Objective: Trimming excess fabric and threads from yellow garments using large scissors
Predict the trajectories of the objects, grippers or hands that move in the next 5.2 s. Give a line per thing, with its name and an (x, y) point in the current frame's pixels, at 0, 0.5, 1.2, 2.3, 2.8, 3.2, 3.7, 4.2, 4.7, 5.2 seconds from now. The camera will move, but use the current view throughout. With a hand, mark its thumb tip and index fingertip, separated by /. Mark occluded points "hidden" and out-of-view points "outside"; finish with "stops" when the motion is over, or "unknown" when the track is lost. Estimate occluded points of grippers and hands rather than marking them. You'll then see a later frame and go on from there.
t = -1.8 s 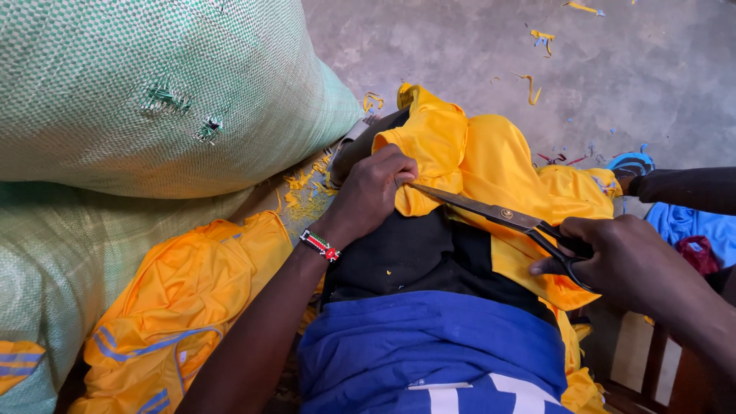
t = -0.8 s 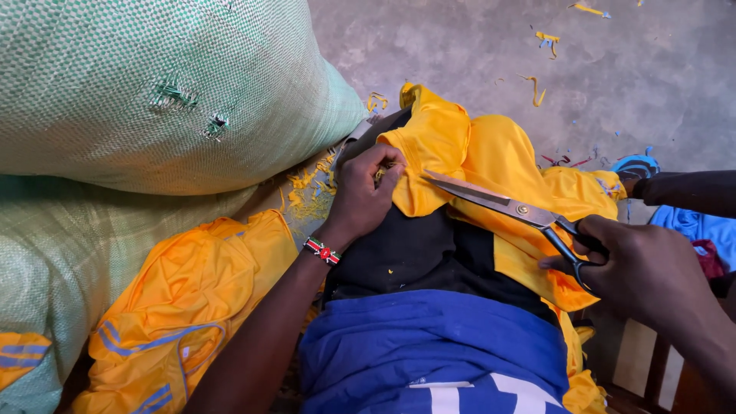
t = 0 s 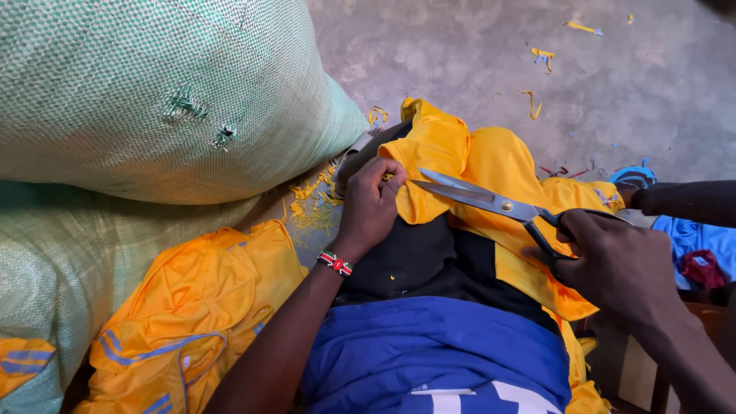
large metal scissors: (507, 206) (497, 197) (498, 194) (407, 150) (415, 139) (453, 110) (492, 91) (482, 89) (472, 95) (477, 95)
yellow jersey with blue stripes: (489, 182) (491, 180) (495, 179) (485, 168) (484, 159) (482, 153) (500, 153) (502, 134) (496, 146) (497, 147)
left hand: (400, 178)/(400, 178) (399, 177)/(399, 176) (400, 179)/(400, 178) (328, 185)/(329, 182) (299, 201)/(289, 190) (405, 147)/(433, 132) (417, 148)/(442, 128) (444, 132)/(441, 138) (440, 151)/(439, 135) (384, 135)/(377, 148)
right hand: (547, 255)/(573, 237) (549, 241)/(562, 220) (553, 241)/(558, 215) (427, 209)/(454, 190) (448, 196)/(447, 184) (449, 190)/(462, 184) (469, 160)/(484, 163) (461, 166)/(477, 166) stops

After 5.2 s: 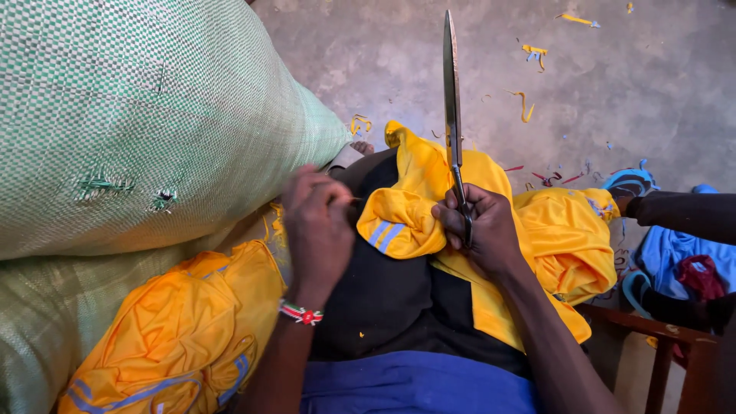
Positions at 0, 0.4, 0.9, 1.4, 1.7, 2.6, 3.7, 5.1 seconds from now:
large metal scissors: (454, 138) (442, 141) (444, 144) (440, 147) (442, 147) (443, 148) (437, 154) (494, 246)
yellow jersey with blue stripes: (477, 193) (471, 195) (474, 199) (470, 202) (473, 203) (473, 200) (469, 209) (471, 237)
left hand: (351, 194)/(346, 205) (390, 211)/(387, 205) (407, 216)/(400, 210) (403, 216)/(406, 205) (412, 211)/(410, 211) (407, 213)/(403, 207) (401, 207)/(405, 211) (385, 197)/(391, 196)
right hand: (437, 213)/(451, 211) (433, 214)/(446, 213) (433, 216)/(446, 216) (430, 218)/(442, 217) (429, 217)/(441, 216) (429, 215)/(443, 217) (427, 217)/(438, 217) (532, 299)/(548, 289)

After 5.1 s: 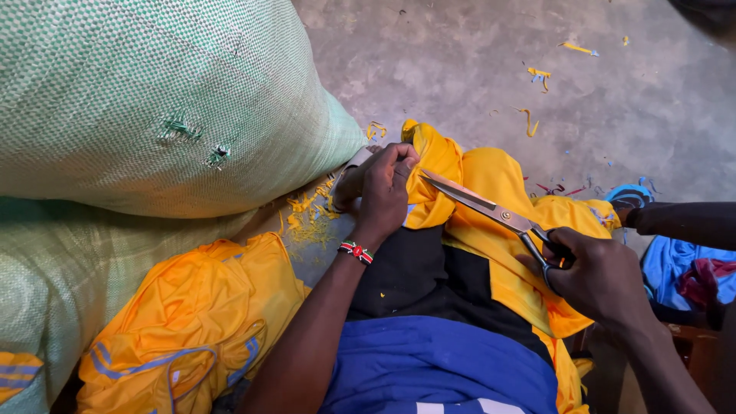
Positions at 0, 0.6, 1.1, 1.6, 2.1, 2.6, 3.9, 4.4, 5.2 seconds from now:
large metal scissors: (506, 216) (504, 212) (500, 211) (499, 209) (494, 206) (465, 137) (479, 170) (478, 168) (496, 239)
yellow jersey with blue stripes: (489, 198) (490, 197) (489, 198) (490, 192) (489, 192) (486, 190) (477, 196) stops
left hand: (412, 162)/(416, 162) (405, 163)/(412, 162) (402, 163)/(409, 162) (403, 161)/(408, 161) (395, 160)/(399, 159) (323, 176)/(331, 188) (414, 189)/(377, 136) (425, 202)/(400, 157) (427, 238)/(411, 182)
right hand: (542, 263)/(556, 254) (539, 260)/(552, 248) (523, 253)/(551, 253) (522, 257)/(552, 250) (522, 253)/(545, 245) (455, 200)/(477, 199) (478, 221)/(495, 225) (476, 216)/(495, 222) (509, 290)/(535, 283)

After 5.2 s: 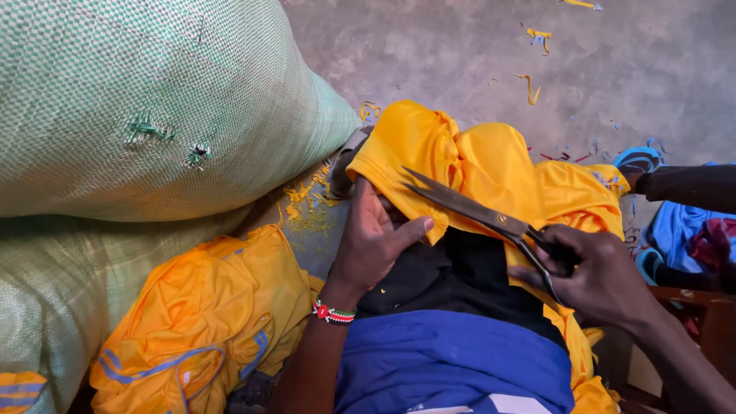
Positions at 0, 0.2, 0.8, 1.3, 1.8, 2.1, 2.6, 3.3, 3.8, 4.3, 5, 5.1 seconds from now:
large metal scissors: (501, 221) (506, 233) (494, 240) (489, 238) (490, 240) (490, 238) (484, 237) (490, 241) (483, 238) (495, 241) (484, 234) (484, 235)
left hand: (427, 227)/(406, 167) (431, 228)/(409, 167) (435, 236)/(416, 181) (443, 238)/(420, 186) (427, 230)/(415, 181) (442, 238)/(423, 186) (424, 232)/(418, 175) (418, 220)/(410, 169) (440, 241)/(420, 189) (420, 225)/(418, 181) (444, 239)/(423, 182) (445, 239)/(422, 179)
right hand: (518, 274)/(546, 265) (521, 293)/(551, 281) (507, 311)/(540, 292) (500, 322)/(546, 289) (497, 320)/(539, 290) (495, 316)/(545, 289) (491, 326)/(532, 284) (498, 323)/(543, 297) (488, 324)/(536, 290) (499, 320)/(548, 296) (493, 319)/(542, 289) (493, 317)/(544, 290)

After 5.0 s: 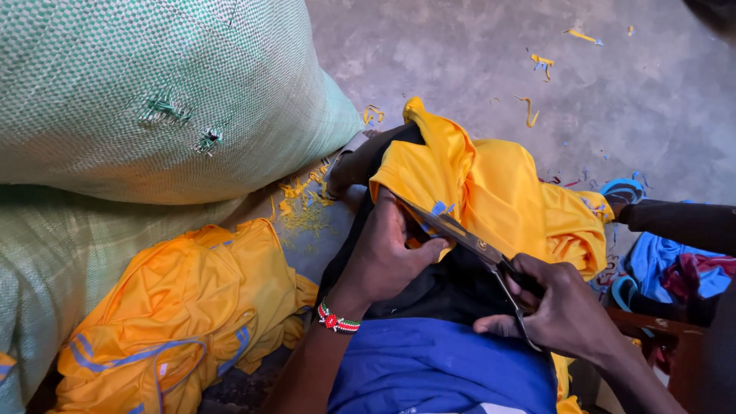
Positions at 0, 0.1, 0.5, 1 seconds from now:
left hand: (444, 247)/(430, 188) (446, 247)/(429, 185) (435, 231)/(430, 195) (440, 243)/(430, 192)

